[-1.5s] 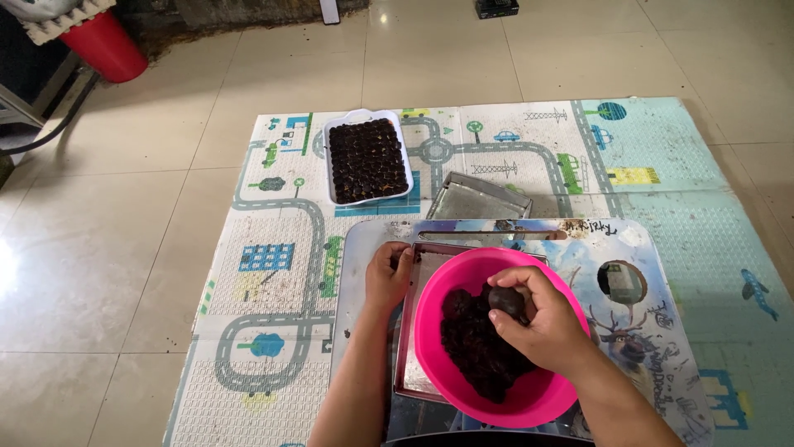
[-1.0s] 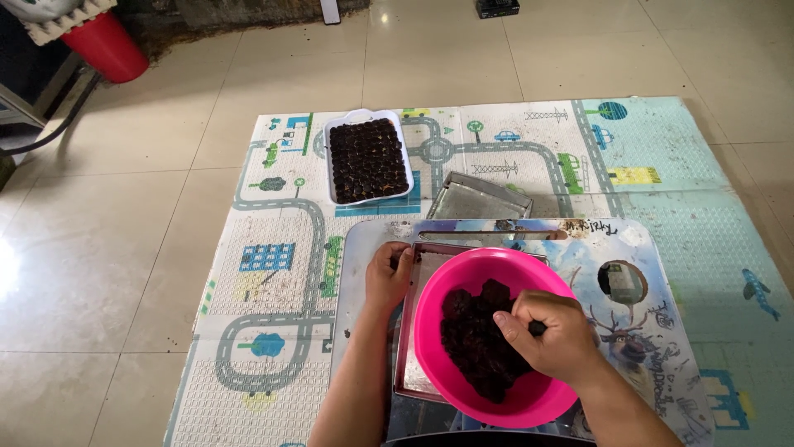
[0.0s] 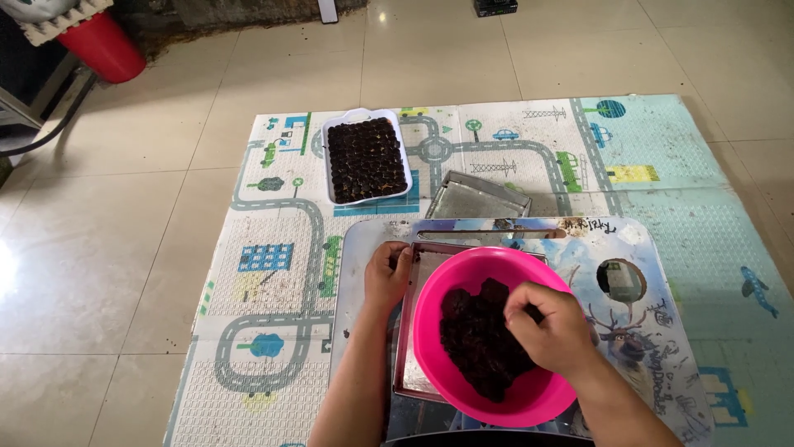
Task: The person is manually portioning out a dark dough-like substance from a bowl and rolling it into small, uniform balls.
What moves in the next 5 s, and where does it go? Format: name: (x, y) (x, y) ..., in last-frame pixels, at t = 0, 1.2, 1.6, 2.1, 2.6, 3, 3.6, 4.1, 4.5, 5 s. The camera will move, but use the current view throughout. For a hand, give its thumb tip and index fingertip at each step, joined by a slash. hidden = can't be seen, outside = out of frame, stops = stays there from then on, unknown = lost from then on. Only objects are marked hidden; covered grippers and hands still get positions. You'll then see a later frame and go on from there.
right hand: (515, 318)/(510, 320) (471, 372)/(455, 322) (465, 370)/(465, 354) (467, 353)/(463, 338) (478, 328)/(473, 293) (468, 384)/(444, 349) (466, 358)/(446, 334) (473, 366)/(465, 347) (467, 357)/(464, 340) (469, 356)/(466, 342)

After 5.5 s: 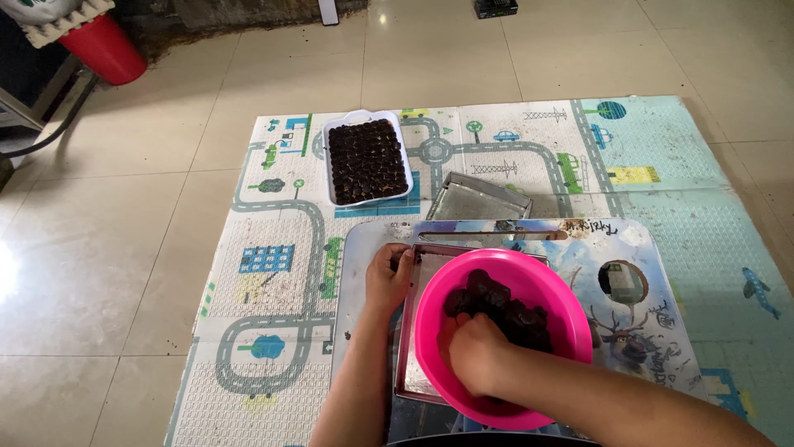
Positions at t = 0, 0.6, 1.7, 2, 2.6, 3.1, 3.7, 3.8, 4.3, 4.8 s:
right hand: (475, 365)/(473, 350) (477, 368)/(468, 352) (463, 348)/(464, 339) (461, 361)/(463, 350) (461, 352)/(464, 342) (460, 353)/(465, 342) (461, 361)/(466, 350) stops

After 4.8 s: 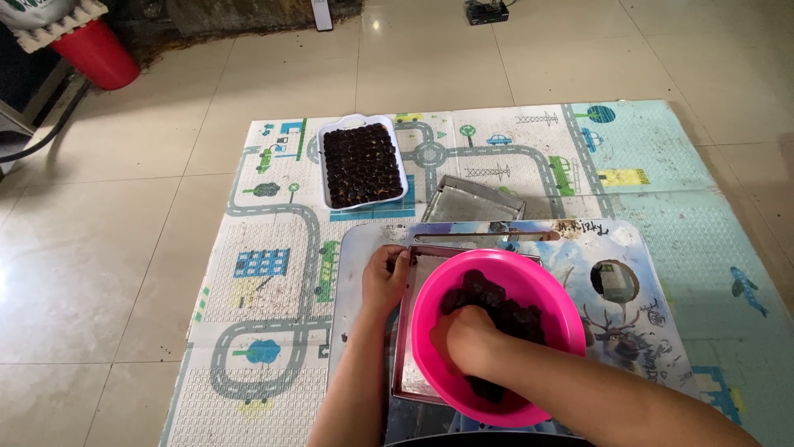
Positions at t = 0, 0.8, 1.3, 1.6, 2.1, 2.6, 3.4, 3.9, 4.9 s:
dark dough ball: hidden hidden hidden hidden (502, 318) (506, 306) (489, 314) (517, 325) (517, 331)
right hand: (451, 363)/(457, 346) (456, 362)/(456, 347) (458, 360)/(461, 352) (458, 359)/(459, 356) (498, 330)/(492, 308) (513, 314)/(510, 296) (486, 320)/(494, 302) (521, 306)/(505, 319) (507, 315)/(503, 313)

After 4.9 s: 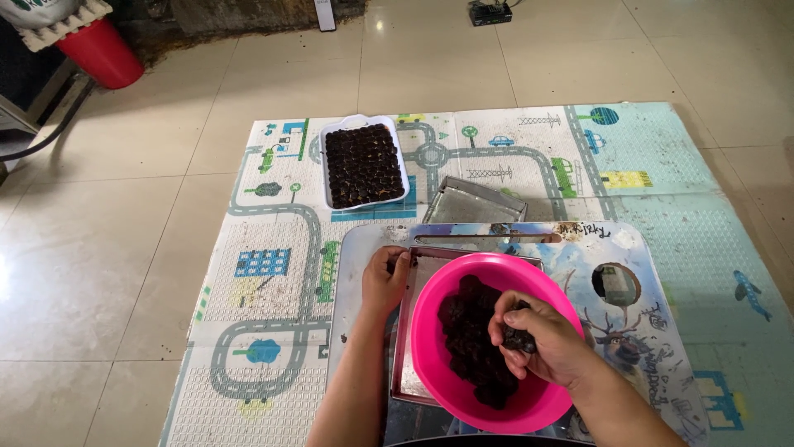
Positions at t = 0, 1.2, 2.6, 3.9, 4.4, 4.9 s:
dark dough ball: (519, 333) (527, 331) (516, 316) (518, 295) (504, 304) (519, 287)
right hand: (509, 317)/(505, 315) (524, 284)/(518, 314) (501, 305)/(484, 288) (502, 262)/(503, 287) (491, 271)/(489, 302) (490, 273)/(500, 304)

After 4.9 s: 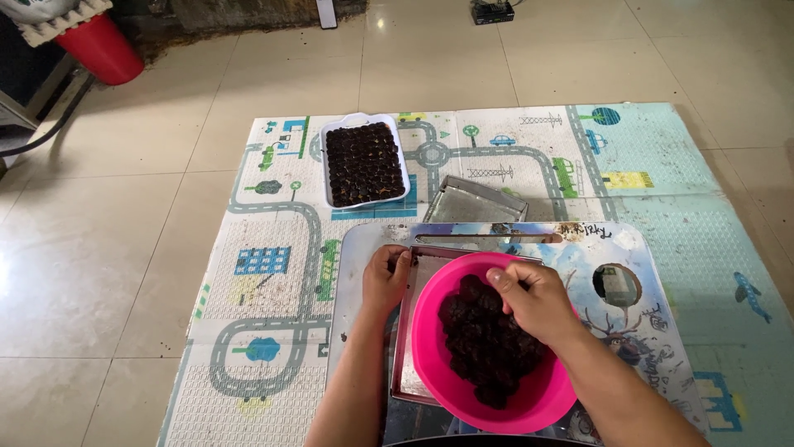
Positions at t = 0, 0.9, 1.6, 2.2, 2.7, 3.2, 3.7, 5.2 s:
dark dough ball: (521, 287) (532, 281) (520, 287) (500, 300) (530, 292) (493, 299) (533, 301) (508, 299)
right hand: (492, 273)/(502, 304) (499, 272)/(512, 290) (494, 275)/(490, 287) (481, 311)/(489, 287) (497, 284)/(521, 309) (474, 312)/(477, 280) (507, 281)/(523, 320) (494, 309)/(486, 287)

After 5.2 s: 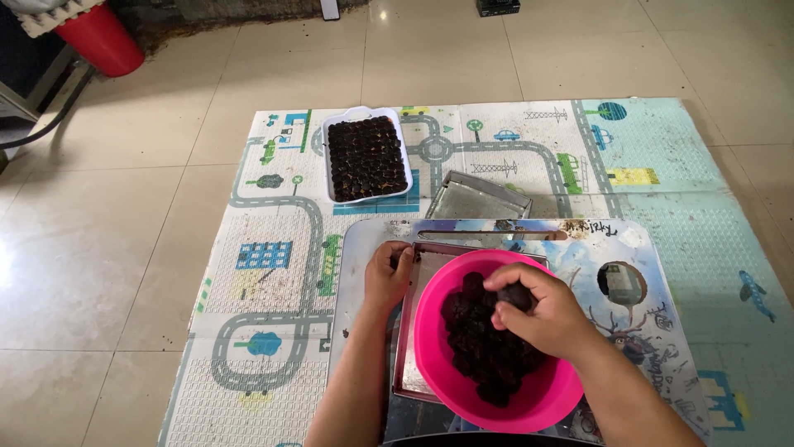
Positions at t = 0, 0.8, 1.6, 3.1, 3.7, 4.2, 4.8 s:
dark dough ball: (515, 297) (506, 291) (526, 293) (549, 310) (518, 292) (524, 303) (532, 316)
right hand: (500, 306)/(492, 285) (495, 304)/(508, 276) (513, 298)/(508, 285) (544, 300)/(540, 301) (506, 303)/(515, 274) (547, 292)/(550, 326) (506, 333)/(507, 305)

